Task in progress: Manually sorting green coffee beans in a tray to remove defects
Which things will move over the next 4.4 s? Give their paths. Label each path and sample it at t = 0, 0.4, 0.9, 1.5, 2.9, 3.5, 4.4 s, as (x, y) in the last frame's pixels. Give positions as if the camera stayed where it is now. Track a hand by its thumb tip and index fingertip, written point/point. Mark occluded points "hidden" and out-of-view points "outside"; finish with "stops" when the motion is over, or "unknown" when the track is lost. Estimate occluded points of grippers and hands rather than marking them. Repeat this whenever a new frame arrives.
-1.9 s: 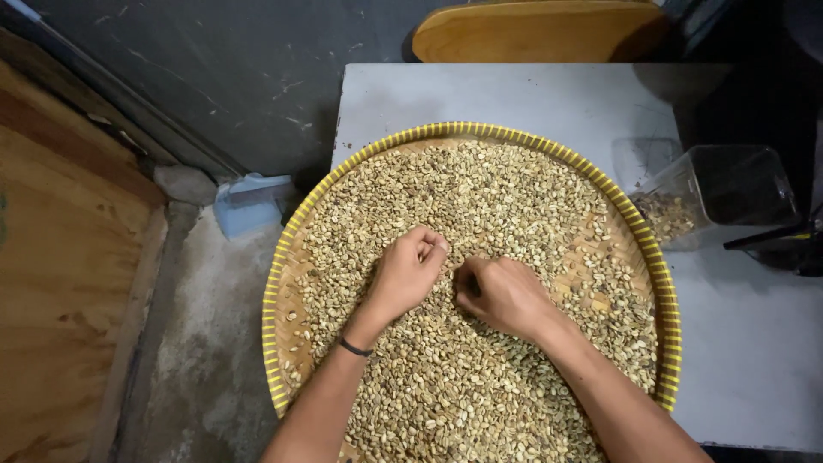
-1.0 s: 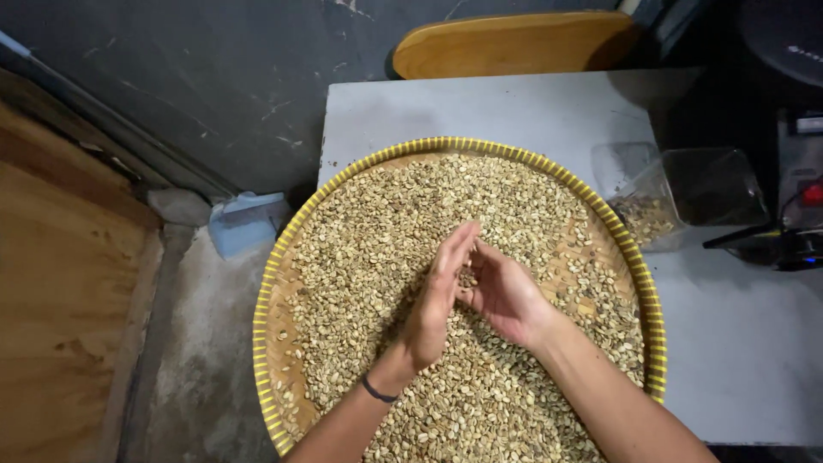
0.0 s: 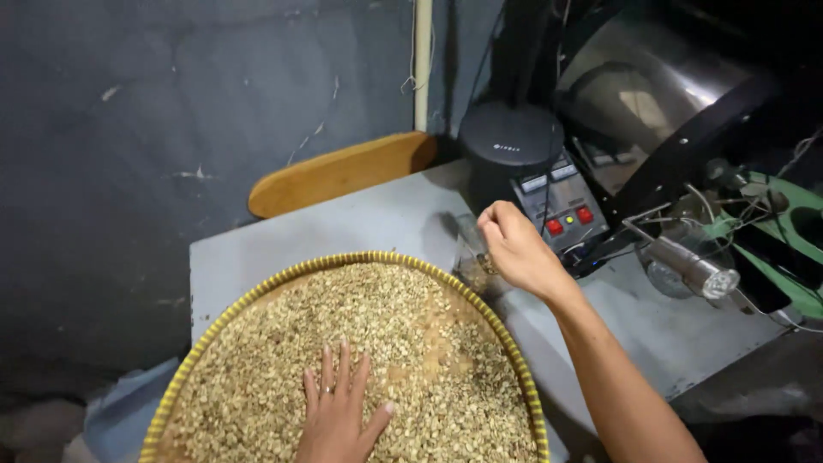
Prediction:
pile of green coffee beans: (354, 405) (355, 402) (416, 351) (421, 355) (422, 341) stops
left hand: (394, 401)/(365, 350) (391, 389)/(365, 342) (392, 328)/(365, 282) (353, 301)/(330, 272) (462, 295)/(462, 292) (406, 269)/(411, 268) (409, 287)/(416, 283)
right hand: (490, 225)/(488, 235) (483, 225)/(467, 216) (436, 299)/(452, 251) (420, 377)/(388, 336) (503, 280)/(491, 274) (484, 333)/(479, 329) (463, 257)/(450, 250)

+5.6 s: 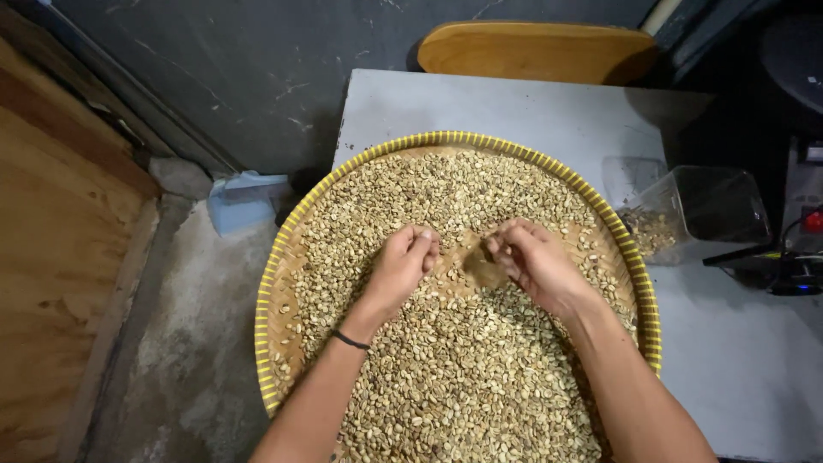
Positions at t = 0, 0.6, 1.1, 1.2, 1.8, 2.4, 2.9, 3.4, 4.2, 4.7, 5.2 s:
left hand: (427, 234)/(440, 241) (442, 262)/(443, 263) (447, 241)/(442, 257) (434, 231)/(443, 246) (424, 244)/(415, 239) (407, 255)/(414, 244) (441, 258)/(448, 257) (417, 256)/(430, 252) (445, 269)/(447, 270) (408, 253)/(409, 252) (426, 266)/(422, 263)
right hand: (507, 235)/(501, 238) (493, 252)/(486, 242) (478, 264)/(482, 258) (476, 265)/(484, 261) (469, 277)/(478, 272) (485, 267)/(489, 263) (477, 264)/(460, 255) (461, 269)/(457, 263) (477, 276)/(471, 267) (432, 276)/(447, 272) (494, 251)/(497, 256)

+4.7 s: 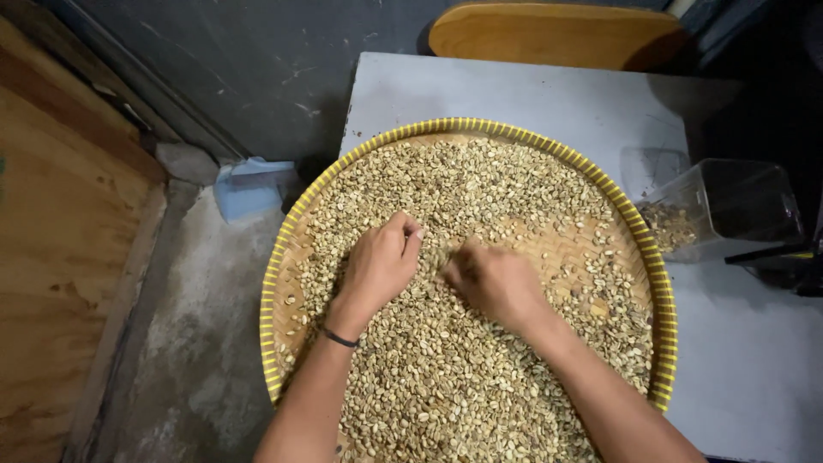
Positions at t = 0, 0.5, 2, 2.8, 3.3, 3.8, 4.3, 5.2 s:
left hand: (416, 245)/(417, 244) (435, 258)/(430, 255) (456, 274)/(461, 273) (453, 282)/(458, 277) (452, 279)/(444, 283) (468, 278)/(448, 264) (435, 285)/(440, 284) (439, 274)/(448, 261)
right hand: (440, 269)/(456, 265) (506, 244)/(508, 249) (500, 250)/(481, 255) (480, 295)/(477, 290) (503, 257)/(505, 263) (500, 285)/(499, 275) (485, 276)/(476, 266) (494, 274)/(482, 266)

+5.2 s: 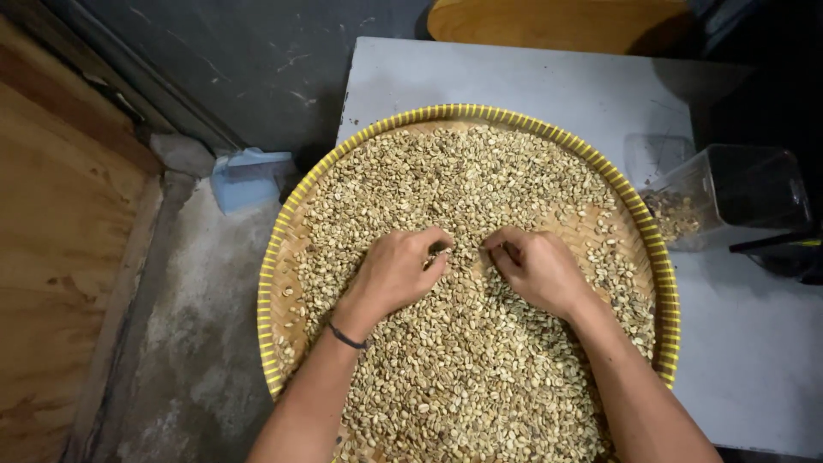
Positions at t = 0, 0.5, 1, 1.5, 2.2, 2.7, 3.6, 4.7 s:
left hand: (439, 265)/(448, 252) (455, 261)/(455, 260) (400, 200)/(416, 214) (439, 259)/(443, 258) (419, 263)/(433, 257) (440, 256)/(448, 253) (428, 239)/(436, 246) (424, 224)/(426, 230)
right hand: (494, 264)/(482, 256) (487, 269)/(475, 259) (468, 266)/(450, 250) (501, 256)/(489, 242) (458, 275)/(453, 268) (500, 250)/(500, 252) (472, 263)/(463, 259) (475, 257)/(470, 262)

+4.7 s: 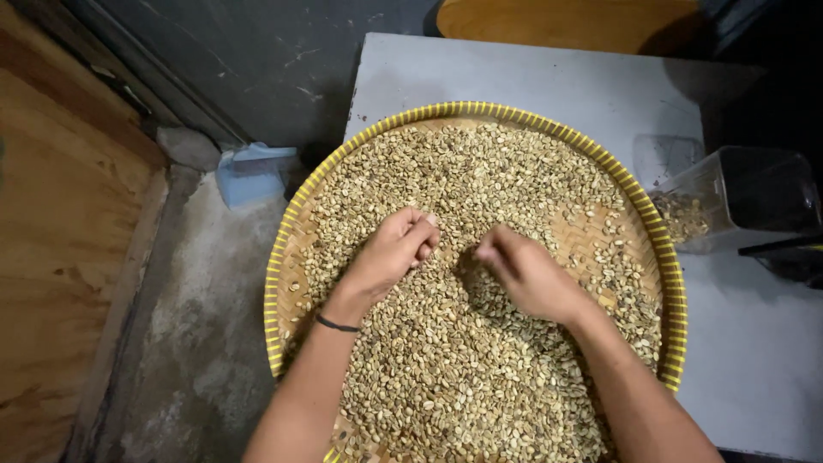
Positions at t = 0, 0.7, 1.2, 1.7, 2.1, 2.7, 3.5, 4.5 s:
left hand: (432, 223)/(435, 229) (459, 304)/(455, 307) (446, 271)/(445, 283) (438, 249)/(445, 253) (431, 242)/(431, 239) (455, 286)/(466, 281) (454, 274)/(448, 277) (459, 289)/(460, 290)
right hand: (483, 257)/(478, 262) (494, 271)/(481, 280) (469, 298)/(469, 295) (470, 286)/(458, 281) (456, 294)/(450, 286) (518, 246)/(498, 251) (480, 279)/(472, 269) (481, 290)/(481, 283)

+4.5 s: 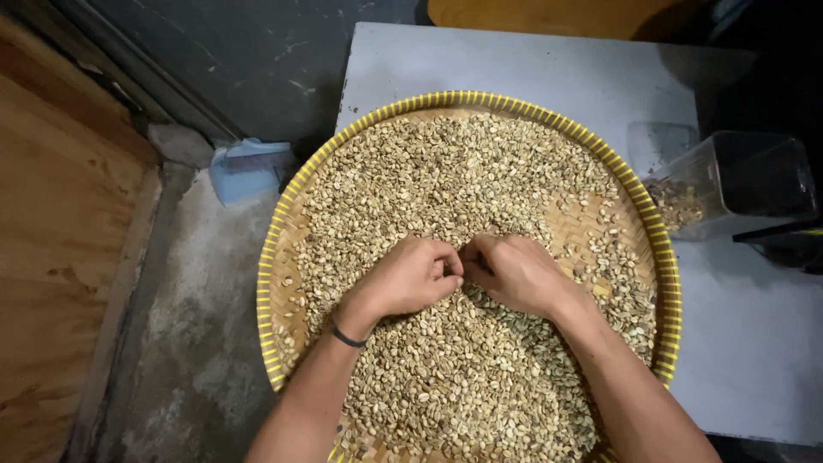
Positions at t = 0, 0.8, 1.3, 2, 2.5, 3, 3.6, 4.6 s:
left hand: (452, 280)/(453, 281) (452, 247)/(455, 246) (444, 253)/(452, 248) (453, 270)/(448, 270) (454, 244)/(445, 252) (424, 209)/(437, 223) (430, 241)/(442, 230) (436, 254)/(437, 254)
right hand: (475, 280)/(475, 274) (512, 262)/(498, 272) (492, 290)/(481, 277) (511, 245)/(494, 244) (489, 263)/(486, 255) (512, 235)/(505, 234) (463, 242)/(456, 234) (468, 241)/(463, 235)

